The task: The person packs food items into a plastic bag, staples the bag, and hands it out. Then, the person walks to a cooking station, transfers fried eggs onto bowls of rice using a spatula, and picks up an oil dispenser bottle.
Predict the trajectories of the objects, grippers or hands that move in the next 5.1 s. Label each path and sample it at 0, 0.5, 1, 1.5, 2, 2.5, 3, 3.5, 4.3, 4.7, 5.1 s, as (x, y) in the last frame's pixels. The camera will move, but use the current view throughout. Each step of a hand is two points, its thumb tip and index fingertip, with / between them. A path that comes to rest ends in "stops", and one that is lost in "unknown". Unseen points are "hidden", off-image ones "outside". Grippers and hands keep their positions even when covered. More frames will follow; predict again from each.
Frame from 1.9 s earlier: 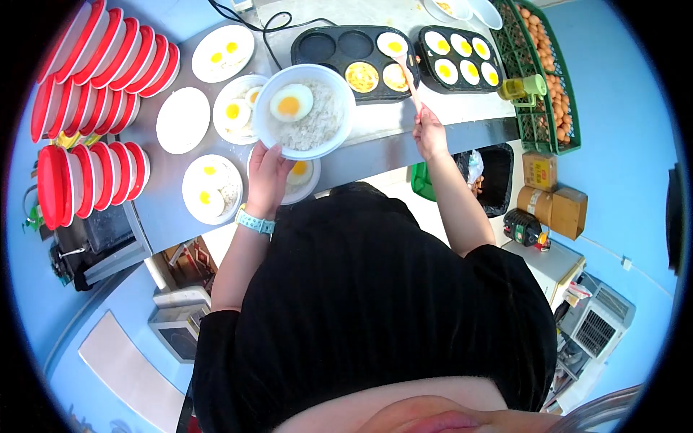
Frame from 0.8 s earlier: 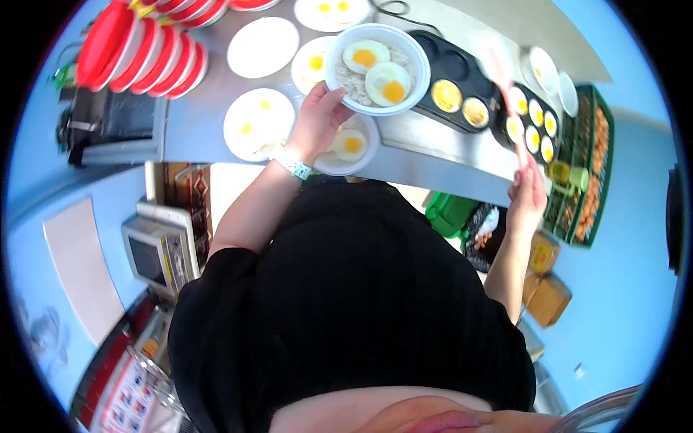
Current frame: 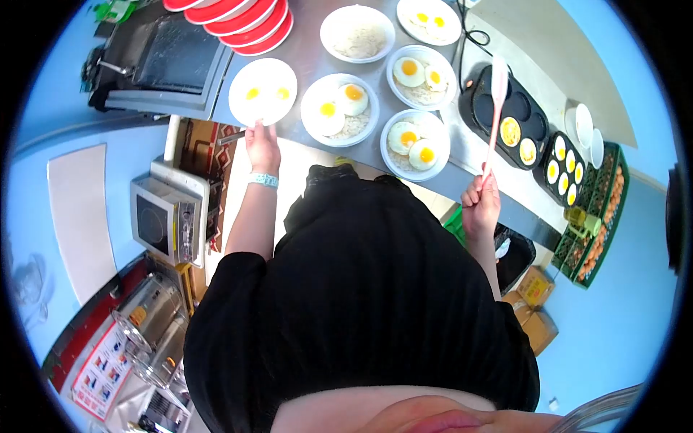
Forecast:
pink silicone spatula: (495, 121) (532, 175) (553, 194) (535, 183) (527, 170) (545, 176) (555, 189) (527, 188) (576, 195) (592, 165) (551, 180)
round browned patty: (527, 152) (527, 152) (527, 152) (527, 152) (527, 152) (527, 152) (527, 152) (531, 150) (584, 159) (589, 134) (586, 135)
left hand: (257, 121)/(258, 115) (339, 116)/(347, 120) (481, 170)/(483, 179) (492, 197)/(494, 206) (482, 205)/(484, 215) (450, 191)/(453, 201) unknown
right hand: (491, 178)/(483, 163) (514, 220)/(515, 211) (552, 232)/(557, 223) (543, 219)/(538, 211) (539, 205)/(533, 197) (551, 215)/(549, 205) (556, 226)/(560, 215) (531, 217)/(526, 212) (574, 224)/(571, 217) (594, 189)/(592, 190) (563, 214)/(558, 207)

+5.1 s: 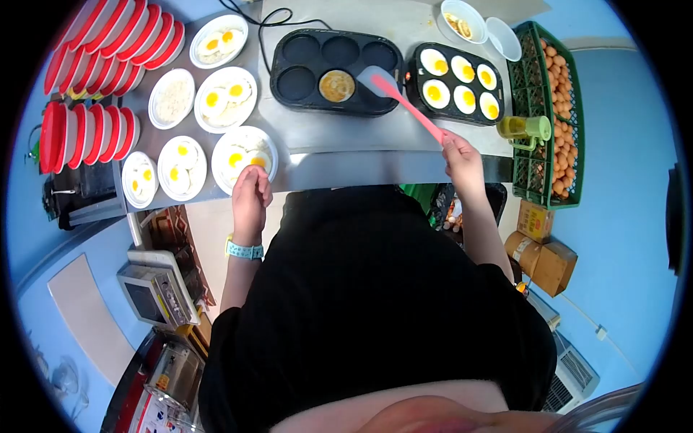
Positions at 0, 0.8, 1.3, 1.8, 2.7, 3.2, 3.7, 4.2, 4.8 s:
pink silicone spatula: (409, 107) (385, 119) (359, 125) (398, 120) (517, 57) (508, 59) stops
oil dispenser bottle with green lid: (524, 128) (524, 128) (524, 128) (524, 128) (524, 128) (524, 128) (520, 149) (402, 125) (396, 130)
round browned patty: (337, 86) (337, 86) (338, 83) (381, 69) (465, 28) stops
left hand: (252, 170)/(263, 175) (217, 188)/(226, 194) (214, 191)/(222, 198) (227, 185)/(236, 190) (295, 172)/(305, 177) (322, 155)/(332, 161) (310, 159)/(319, 166) (226, 194)/(233, 203) (190, 199)/(197, 207)
right hand: (445, 138)/(437, 133) (409, 146)/(408, 137) (378, 157)/(372, 151) (416, 157)/(407, 149) (525, 70)/(523, 68) (549, 134)/(545, 137) (547, 154)/(532, 153) (416, 100)/(416, 127) (412, 109)/(409, 130)

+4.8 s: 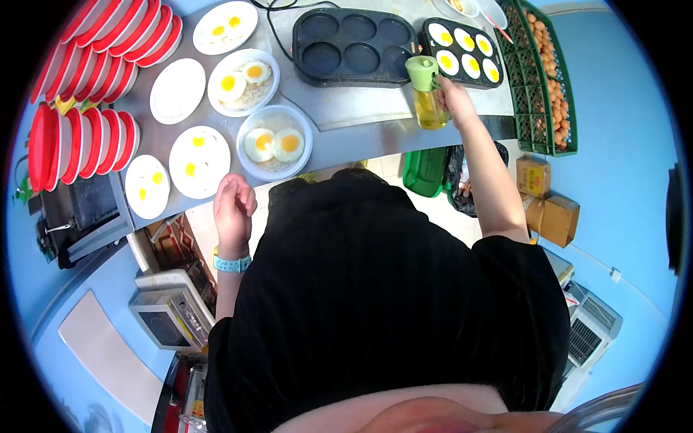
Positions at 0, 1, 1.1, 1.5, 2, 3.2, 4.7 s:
oil dispenser bottle with green lid: (428, 93) (440, 66) (442, 64) (437, 61) (440, 63) (412, 84) (409, 48)
right hand: (440, 73)/(439, 93) (451, 33)/(453, 57) (452, 33)/(454, 55) (449, 33)/(450, 52) (451, 35)/(451, 53) (416, 59)/(426, 82) (409, 17)/(419, 33)

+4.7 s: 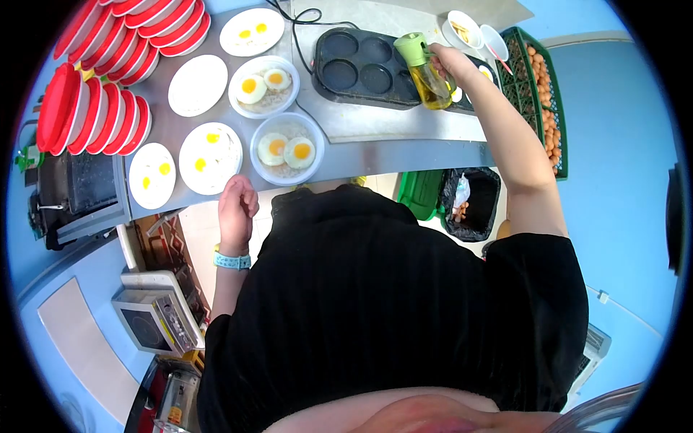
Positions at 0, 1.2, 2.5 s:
oil dispenser bottle with green lid: (423, 73) (390, 89) (384, 49)
right hand: (426, 45)/(433, 60) (382, 61)/(396, 82) (373, 20)/(387, 35)

